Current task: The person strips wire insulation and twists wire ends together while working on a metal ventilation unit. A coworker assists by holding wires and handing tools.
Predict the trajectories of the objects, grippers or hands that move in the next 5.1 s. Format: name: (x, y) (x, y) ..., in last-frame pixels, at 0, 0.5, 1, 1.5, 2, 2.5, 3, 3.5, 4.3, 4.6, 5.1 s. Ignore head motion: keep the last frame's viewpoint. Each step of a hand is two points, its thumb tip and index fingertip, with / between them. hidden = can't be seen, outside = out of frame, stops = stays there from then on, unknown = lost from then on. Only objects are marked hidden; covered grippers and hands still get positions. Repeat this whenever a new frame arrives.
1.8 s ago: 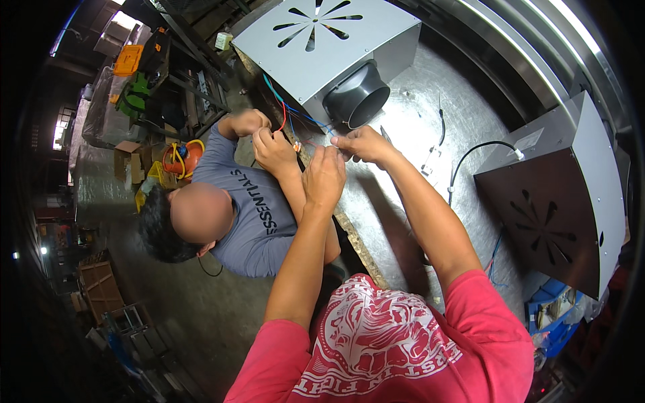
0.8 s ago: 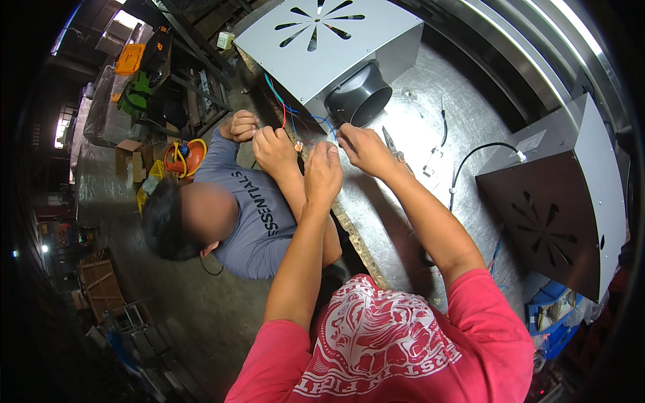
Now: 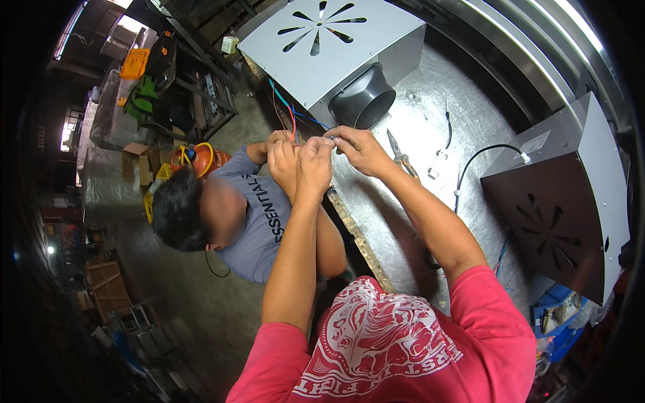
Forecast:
left hand: (327, 138)/(333, 143) (336, 142)/(330, 146) (329, 141)/(326, 144) (333, 144)/(327, 145) (327, 139)/(320, 141) (327, 140)/(317, 138) (338, 139)/(327, 139) (335, 137)/(328, 138) (320, 130)/(310, 138) (319, 123)/(309, 134) (325, 139)/(321, 122)

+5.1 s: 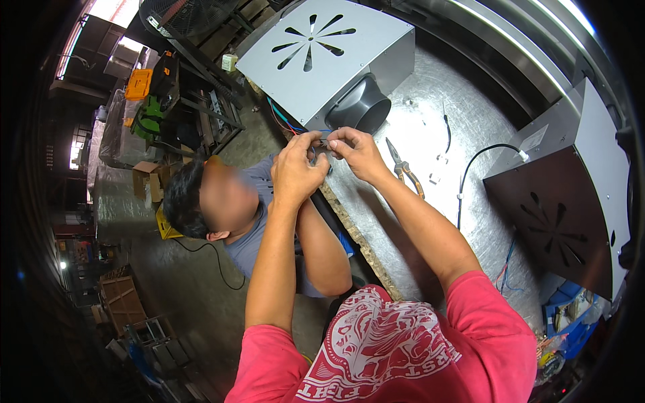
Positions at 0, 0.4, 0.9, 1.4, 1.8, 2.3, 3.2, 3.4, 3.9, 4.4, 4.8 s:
left hand: (322, 153)/(318, 137) (326, 148)/(326, 141) (319, 138)/(316, 142) (319, 134)/(314, 142) (315, 132)/(312, 140) (313, 133)/(309, 148) (325, 145)/(321, 142) (323, 143)/(316, 145) (322, 138)/(312, 151) (321, 148)/(310, 135) (330, 158)/(326, 148)
right hand: (332, 142)/(329, 142) (334, 143)/(331, 143) (333, 143)/(332, 140) (332, 128)/(330, 133) (328, 139)/(325, 134) (329, 143)/(324, 137) (331, 145)/(325, 139) (331, 146)/(325, 140) (330, 148)/(324, 142) stops

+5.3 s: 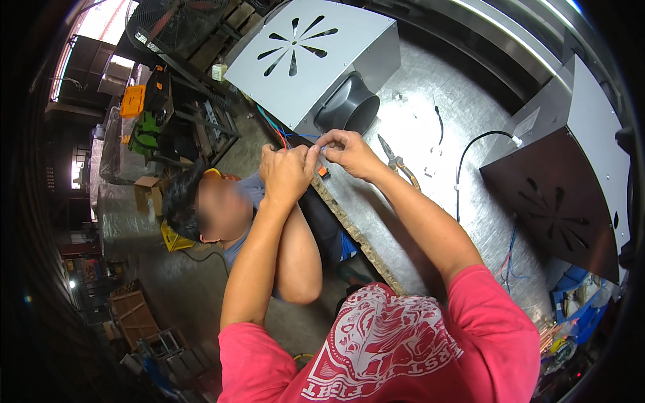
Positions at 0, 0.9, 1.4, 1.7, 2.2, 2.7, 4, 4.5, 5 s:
blue electrical wire: (304, 136) (338, 138) (336, 133) (334, 132) (335, 129) (331, 128) (335, 128) hidden hidden
left hand: (313, 148)/(299, 158) (334, 143)/(331, 140) (335, 136)/(329, 135) (333, 136)/(327, 135) (333, 133)/(330, 133) (332, 133)/(329, 133) (334, 127)/(336, 127) (335, 133)/(332, 132) (335, 135)/(331, 135)
right hand: (324, 154)/(318, 148) (343, 144)/(345, 134) (341, 131)/(339, 126) (338, 133)/(336, 123) (341, 126)/(338, 126) (335, 126)/(333, 127) (339, 131)/(340, 134) (345, 130)/(345, 124) (343, 134)/(345, 132)

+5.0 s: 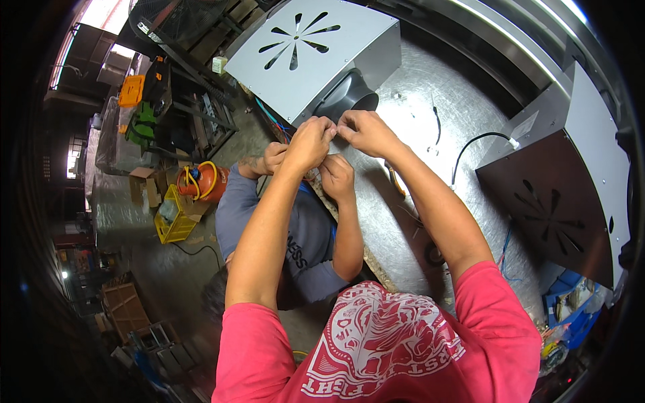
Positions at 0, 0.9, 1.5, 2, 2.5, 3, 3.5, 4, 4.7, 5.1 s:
yellow-handled long-nose pliers: (392, 172) (392, 172) (392, 172) (392, 172) (392, 172) (390, 158) (368, 171) (360, 169) (345, 148) (343, 146)
left hand: (333, 130)/(329, 130) (340, 131)/(337, 129) (329, 130)/(327, 134) (324, 128)/(331, 141) (373, 161)/(368, 161) (410, 172)/(378, 162) (379, 182)/(380, 176) (380, 190)/(383, 175) (359, 163)/(373, 153) (355, 158)/(365, 159)

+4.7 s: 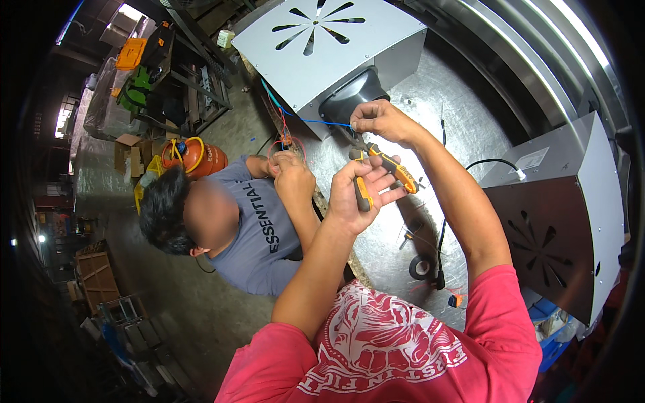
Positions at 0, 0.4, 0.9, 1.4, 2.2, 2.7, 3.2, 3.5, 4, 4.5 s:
blue electrical wire: (324, 122) (324, 122) (320, 118) (323, 117) (322, 119) (321, 110) (322, 111) (337, 102) (344, 103) (343, 103)
yellow-handled long-nose pliers: (366, 154) (362, 151) (350, 147) (349, 140) (356, 141) (379, 189) (376, 200) stops
left hand: (365, 167)/(381, 159) (362, 161)/(372, 163) (356, 157)/(363, 163) (356, 149)/(361, 155) (364, 150)/(371, 149) (385, 207)/(375, 202) (381, 213)/(367, 203) (340, 108)/(333, 94) (343, 110)/(340, 107) (357, 112)/(346, 104)
right hand: (353, 127)/(353, 130) (355, 125)/(358, 126) (352, 119)/(356, 121) (354, 117)/(359, 118) (355, 118)/(360, 117) (349, 106)/(355, 111) (352, 109)/(358, 113) (350, 103)/(356, 105) stops

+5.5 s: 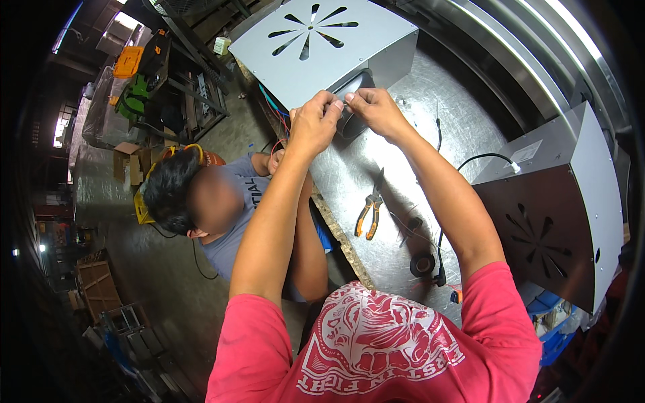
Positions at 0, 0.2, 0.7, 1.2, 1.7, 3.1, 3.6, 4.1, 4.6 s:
left hand: (340, 104)/(337, 107) (338, 102)/(335, 107) (342, 105)/(340, 107) (343, 119)/(335, 117) (348, 118)/(341, 120) (341, 103)/(339, 103) (340, 109)/(343, 99) (340, 113)/(346, 105) (340, 113)/(350, 108)
right hand: (344, 97)/(350, 113) (345, 96)/(350, 117) (347, 102)/(353, 115) (349, 109)/(352, 115) (351, 112)/(355, 117) (351, 107)/(355, 113) stops

